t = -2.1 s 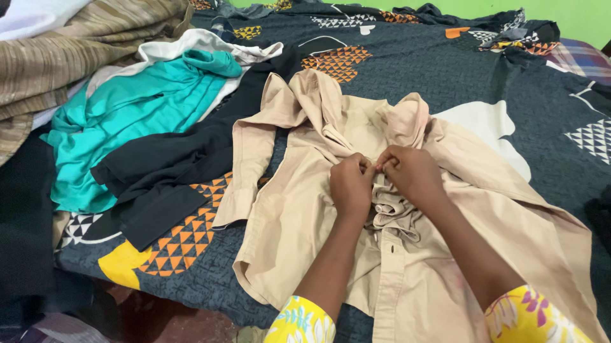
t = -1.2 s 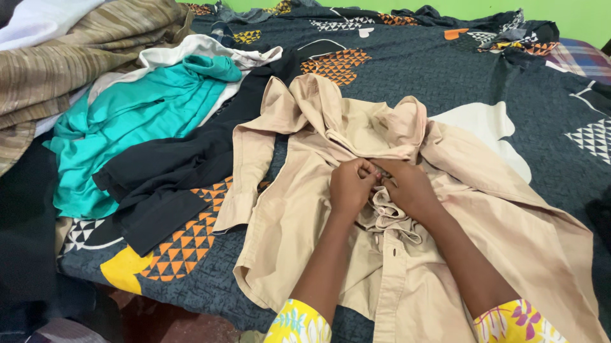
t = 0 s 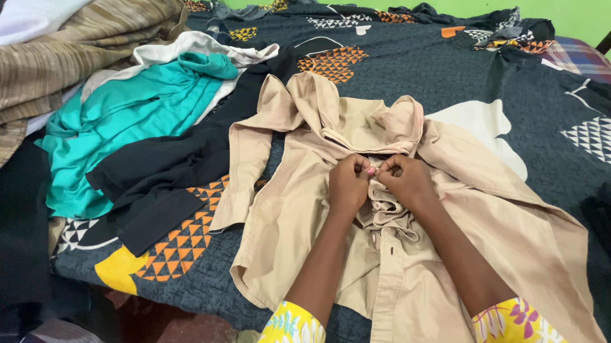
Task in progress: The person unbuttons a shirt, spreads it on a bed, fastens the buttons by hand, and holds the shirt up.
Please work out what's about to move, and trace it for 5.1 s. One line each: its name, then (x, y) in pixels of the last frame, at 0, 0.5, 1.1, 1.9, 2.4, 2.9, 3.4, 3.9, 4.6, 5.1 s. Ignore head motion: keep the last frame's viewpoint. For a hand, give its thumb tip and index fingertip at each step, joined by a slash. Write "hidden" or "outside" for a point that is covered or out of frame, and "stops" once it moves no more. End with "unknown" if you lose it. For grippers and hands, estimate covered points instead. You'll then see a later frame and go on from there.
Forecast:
left hand: (369, 169)/(366, 167) (370, 169)/(369, 166) (373, 168)/(372, 169) (374, 175)/(369, 176) (371, 175)/(369, 174) (373, 175)/(371, 168) (373, 180)/(372, 164) (372, 191)/(375, 168) (375, 185)/(373, 167) (375, 179)/(368, 157)
right hand: (380, 175)/(385, 174) (378, 174)/(387, 175) (380, 172)/(380, 171) (380, 178)/(385, 178) (382, 179)/(383, 178) (382, 180)/(385, 174) (381, 177)/(388, 169) (378, 183)/(387, 175) (377, 184)/(386, 177) (389, 150)/(389, 138)

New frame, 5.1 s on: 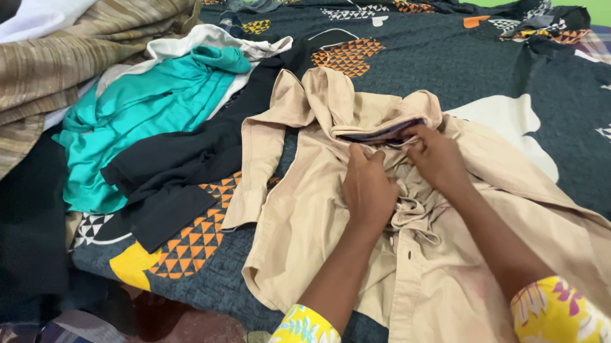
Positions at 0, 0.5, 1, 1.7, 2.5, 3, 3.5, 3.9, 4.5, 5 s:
beige button-up shirt: (411, 221) (409, 223) (408, 210) (405, 204) (403, 207) (406, 203) (405, 207) (403, 205) (405, 206) (406, 208)
left hand: (391, 179)/(384, 157) (402, 159)/(380, 165) (384, 152)/(379, 150) (394, 151)/(383, 152) (399, 140)/(394, 141) (399, 134)/(394, 133) (401, 140)/(396, 140) (398, 131)/(393, 130) (399, 139)/(394, 133) (403, 139)/(397, 138)
right hand: (406, 148)/(406, 136) (398, 124)/(405, 95) (400, 125)/(409, 99) (409, 130)/(406, 123) (404, 140)/(409, 135) (405, 137)/(408, 134) (408, 140)/(407, 141) (404, 140)/(404, 144) (408, 147)/(406, 144) (409, 146)/(408, 149)

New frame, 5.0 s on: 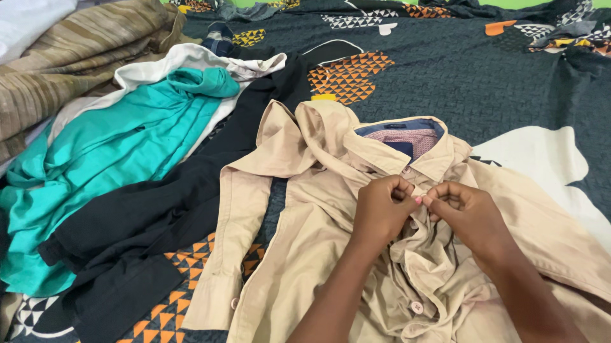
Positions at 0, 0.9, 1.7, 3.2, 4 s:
left hand: (420, 199)/(413, 196) (420, 201)/(417, 185) (403, 180)/(395, 194) (411, 196)/(409, 195) (404, 188)/(405, 183)
right hand: (427, 203)/(426, 204) (425, 197)/(433, 186) (418, 200)/(425, 191) (417, 196)/(418, 185) (411, 201)/(410, 200)

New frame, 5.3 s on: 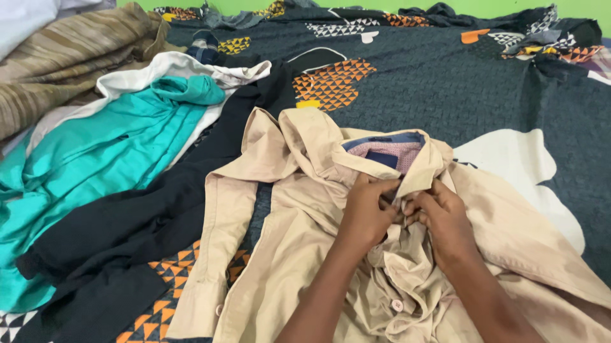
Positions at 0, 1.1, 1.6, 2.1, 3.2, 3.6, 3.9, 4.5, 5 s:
beige button-up shirt: (407, 286) (398, 268) (402, 273) (412, 278) (400, 218) (422, 164) (453, 109) (470, 154) (542, 268)
left hand: (391, 210)/(399, 182) (367, 188)/(355, 173) (361, 181)/(365, 158) (356, 155)/(355, 140) outside unknown
right hand: (416, 194)/(408, 190) (444, 185)/(450, 162) (437, 196)/(446, 171) (438, 199)/(438, 163) outside unknown

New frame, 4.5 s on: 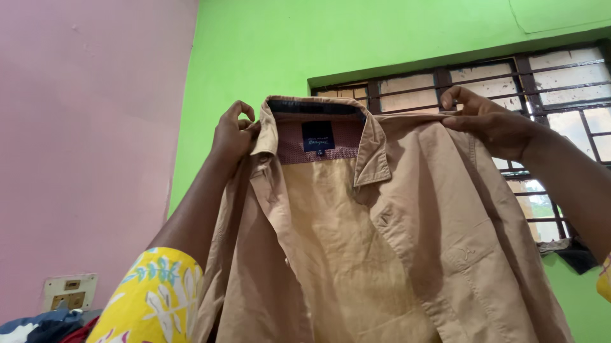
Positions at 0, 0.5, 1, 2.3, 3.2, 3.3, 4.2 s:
beige button-up shirt: (363, 291) (367, 298) outside outside outside outside outside
left hand: (257, 127)/(254, 121) (254, 136)/(267, 129) (293, 208)/(302, 200) (342, 312)/(347, 308) outside outside outside
right hand: (454, 122)/(446, 109) (472, 119)/(460, 120) (447, 196)/(433, 197) (428, 333)/(427, 311) outside outside outside

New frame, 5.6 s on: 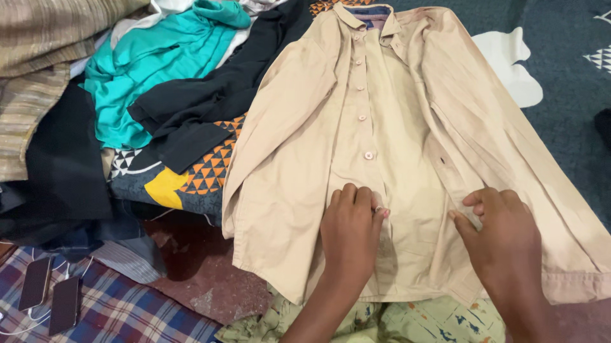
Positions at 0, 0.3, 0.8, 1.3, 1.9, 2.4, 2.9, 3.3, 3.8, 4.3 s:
left hand: (386, 214)/(373, 206) (381, 210)/(369, 205) (376, 210)/(368, 206) (388, 210)/(387, 209) (389, 214)/(385, 216) (389, 211)/(386, 212) stops
right hand: (457, 215)/(471, 205) (468, 214)/(473, 206) (405, 214)/(401, 205) (411, 225)/(406, 211) (406, 231)/(402, 217) (409, 225)/(401, 217) (399, 222)/(400, 221) (396, 224)/(396, 220) (399, 221)/(397, 218) (401, 218)/(400, 215)

